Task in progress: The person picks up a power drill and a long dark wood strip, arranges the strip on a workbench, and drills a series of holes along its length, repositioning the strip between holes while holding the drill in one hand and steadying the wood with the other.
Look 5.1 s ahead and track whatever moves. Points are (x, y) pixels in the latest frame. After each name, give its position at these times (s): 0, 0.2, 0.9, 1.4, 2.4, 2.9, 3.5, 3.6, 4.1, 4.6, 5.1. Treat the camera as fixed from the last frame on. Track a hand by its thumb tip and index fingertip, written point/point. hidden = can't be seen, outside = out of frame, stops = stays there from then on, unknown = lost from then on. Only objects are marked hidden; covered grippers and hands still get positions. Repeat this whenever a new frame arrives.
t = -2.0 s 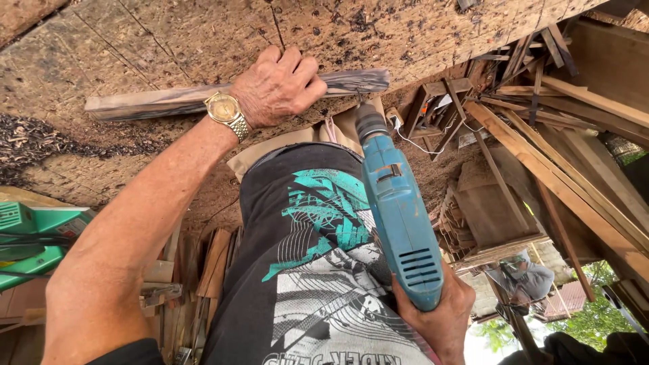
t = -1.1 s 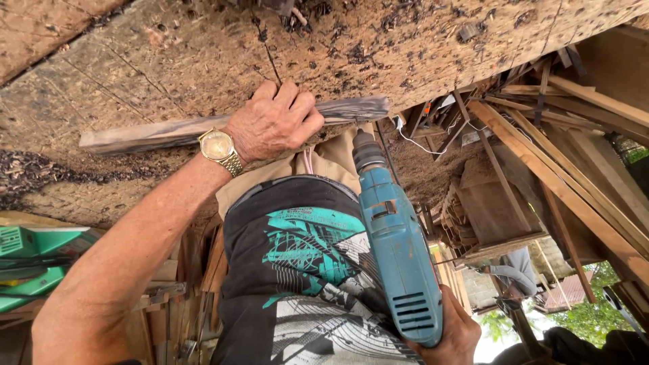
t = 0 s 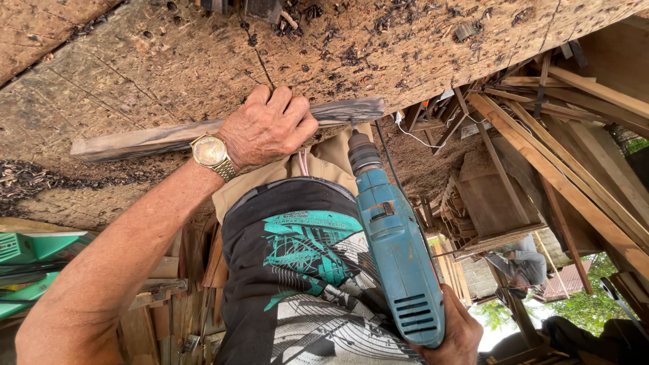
teal power drill: (393, 243) (393, 243) (394, 241) (394, 240) (392, 233) (384, 220) (405, 263) (411, 265) (367, 268) (358, 255) (350, 244)
long dark-streaked wood strip: (229, 130) (228, 130) (229, 127) (226, 127) (228, 133) (212, 121) (209, 108) (211, 114) (302, 93) (304, 81) (304, 81)
left hand: (297, 129)/(297, 120) (297, 129)/(296, 120) (298, 126)/(297, 119) (298, 128)/(297, 118) (298, 127)/(295, 119) (292, 110)/(287, 104) (294, 111)/(282, 91) (287, 120)/(268, 93) (218, 116)/(184, 117) (166, 115)/(145, 106) (167, 115)/(148, 110)
right hand: (402, 322)/(428, 281) (403, 323)/(434, 280) (405, 317)/(432, 274) (407, 318)/(434, 273) (403, 312)/(437, 266) (394, 277)/(417, 274) (397, 325)/(411, 313) (398, 325)/(409, 312) (359, 320)/(373, 308) (349, 305)/(367, 295) (344, 297)/(364, 285)

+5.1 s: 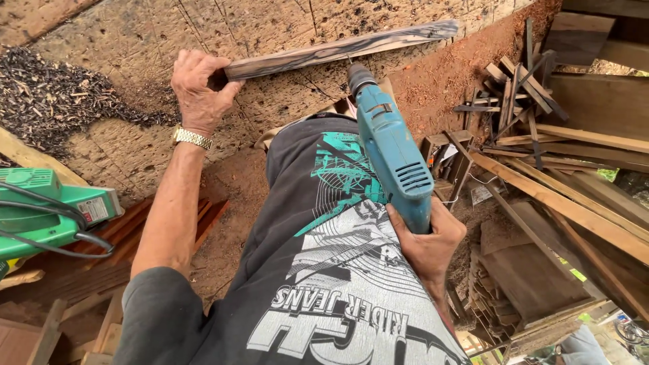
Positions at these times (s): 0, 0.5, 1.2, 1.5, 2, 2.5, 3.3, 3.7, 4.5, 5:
teal power drill: (391, 143) (391, 141) (394, 139) (396, 135) (392, 138) (395, 143) (408, 183) (409, 181) (408, 175) (402, 162)
long dark-streaked wood strip: (342, 50) (342, 48) (343, 47) (343, 43) (333, 51) (326, 51) (323, 44) (322, 43) (320, 42) (316, 39)
left hand: (238, 77)/(226, 67) (238, 77)/(226, 67) (237, 78)/(225, 66) (298, 72)/(268, 51) (303, 76)/(293, 57) (295, 67)/(291, 62) (293, 63)/(290, 57) (293, 62)/(288, 56) stops
right hand: (389, 206)/(407, 193) (389, 204)/(405, 194) (392, 204)/(408, 194) (396, 200)/(415, 191) (393, 188)/(411, 174) (415, 196)/(424, 164) (464, 223)/(470, 197) (462, 219)/(468, 193) (461, 205)/(465, 182) (449, 188)/(451, 170)

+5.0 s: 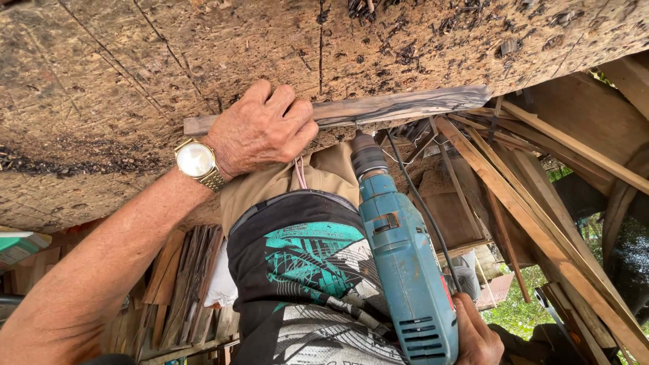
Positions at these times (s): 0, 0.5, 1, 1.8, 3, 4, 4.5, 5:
teal power drill: (402, 258) (401, 255) (402, 254) (383, 213) (468, 274) (382, 259) (368, 268) (364, 259)
long dark-streaked wood strip: (339, 113) (337, 109) (339, 106) (331, 105) (304, 73) (215, 115) (241, 115) (234, 114)
left hand: (301, 133)/(295, 123) (299, 133)/(295, 120) (300, 130)/(295, 119) (302, 119)/(301, 108) (340, 79)/(325, 67) (258, 129)/(227, 102) (266, 127)/(240, 101) (257, 117)/(236, 112)
right hand: (445, 321)/(449, 293) (444, 316)/(450, 287) (447, 315)/(455, 287) (398, 295)/(426, 274) (434, 322)/(438, 315) (362, 311)/(373, 301) (346, 322)/(365, 313) (344, 315)/(362, 309)

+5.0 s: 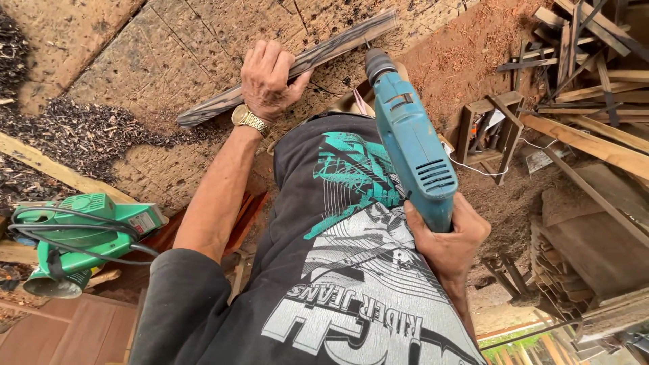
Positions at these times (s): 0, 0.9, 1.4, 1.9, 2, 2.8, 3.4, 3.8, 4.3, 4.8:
teal power drill: (410, 136) (407, 131) (409, 131) (411, 130) (412, 129) (411, 129) (406, 121) (411, 125) (408, 129) (413, 131)
long dark-streaked wood strip: (290, 69) (288, 69) (286, 74) (283, 74) (284, 74) (283, 75) (280, 74) (272, 82) (269, 81) (264, 79)
left hand: (306, 72)/(289, 63) (306, 72)/(289, 63) (302, 76)/(287, 67) (300, 77)/(286, 67) (301, 78)/(286, 68) (300, 77)/(284, 69) (300, 77)/(285, 63) (301, 83)/(286, 62) (299, 85)/(285, 68) (296, 82)/(282, 67)
right hand: (409, 201)/(427, 194) (408, 199)/(426, 191) (412, 196)/(429, 180) (414, 198)/(430, 186) (414, 197)/(431, 185) (413, 197)/(430, 185) (409, 192)/(429, 176) (411, 190)/(429, 183) (423, 189)/(443, 160) (436, 186)/(445, 136)

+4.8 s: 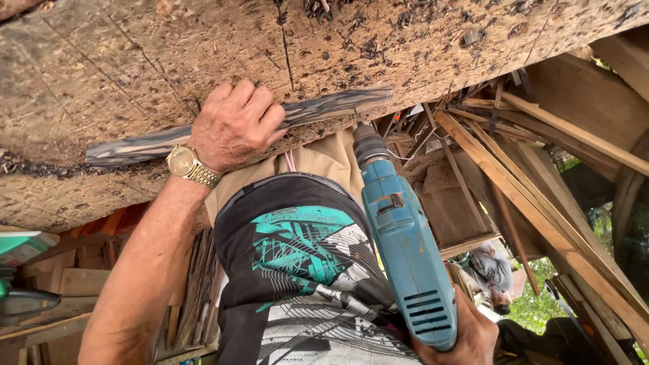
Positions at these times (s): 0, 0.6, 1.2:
left hand: (281, 135)/(269, 120) (282, 132)/(269, 120) (275, 123)/(272, 119)
right hand: (415, 315)/(434, 269) (424, 311)/(435, 268) (428, 301)/(431, 268)

